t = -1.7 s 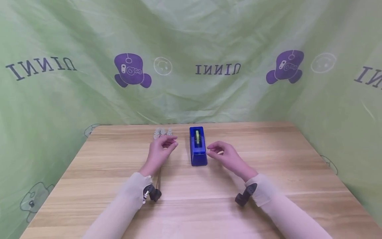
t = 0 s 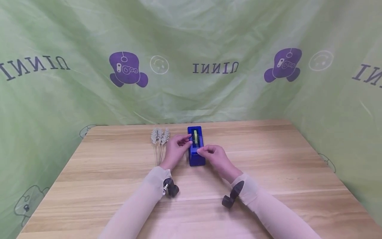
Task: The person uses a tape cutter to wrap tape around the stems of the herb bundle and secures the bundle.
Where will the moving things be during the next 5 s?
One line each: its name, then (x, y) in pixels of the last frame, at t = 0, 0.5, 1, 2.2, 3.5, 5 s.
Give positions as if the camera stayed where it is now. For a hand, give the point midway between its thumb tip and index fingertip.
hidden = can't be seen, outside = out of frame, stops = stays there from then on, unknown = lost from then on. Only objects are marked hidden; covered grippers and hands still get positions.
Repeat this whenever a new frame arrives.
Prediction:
dried herb bundle with pale flower heads: (159, 149) (159, 149) (159, 149) (159, 149) (162, 153) (159, 136)
left hand: (192, 139) (192, 139) (192, 139) (192, 139) (165, 155) (151, 160)
right hand: (198, 153) (198, 157) (199, 163) (200, 183) (204, 190) (204, 189)

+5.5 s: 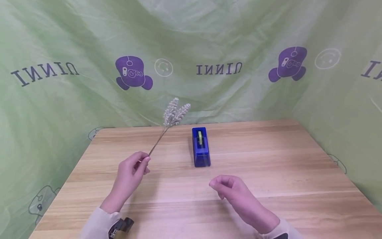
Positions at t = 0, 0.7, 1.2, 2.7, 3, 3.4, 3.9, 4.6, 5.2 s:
dried herb bundle with pale flower heads: (164, 133) (161, 169) (179, 177) (232, 169) stops
left hand: (149, 160) (130, 181) (150, 187) (200, 176) (199, 176) (199, 176) (200, 176) stops
right hand: (212, 188) (211, 185) (209, 183) (205, 183) (204, 185) (204, 185) (205, 182) stops

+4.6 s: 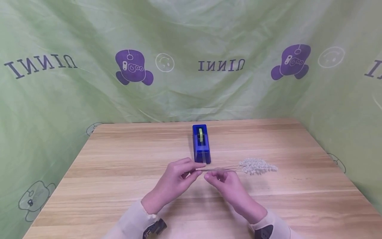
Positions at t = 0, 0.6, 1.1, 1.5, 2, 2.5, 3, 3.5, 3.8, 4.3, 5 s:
right hand: (205, 177) (205, 177) (205, 177) (207, 177) (201, 200) (212, 170) (208, 172) (207, 170) (208, 171) (209, 172) (211, 174)

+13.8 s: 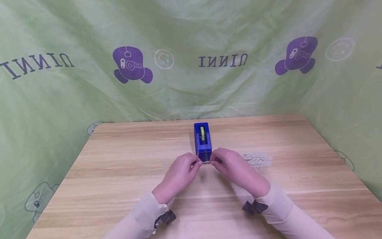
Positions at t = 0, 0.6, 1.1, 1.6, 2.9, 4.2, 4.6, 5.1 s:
left hand: (201, 165) (201, 165) (202, 164) (202, 163) (204, 163) (202, 150) stops

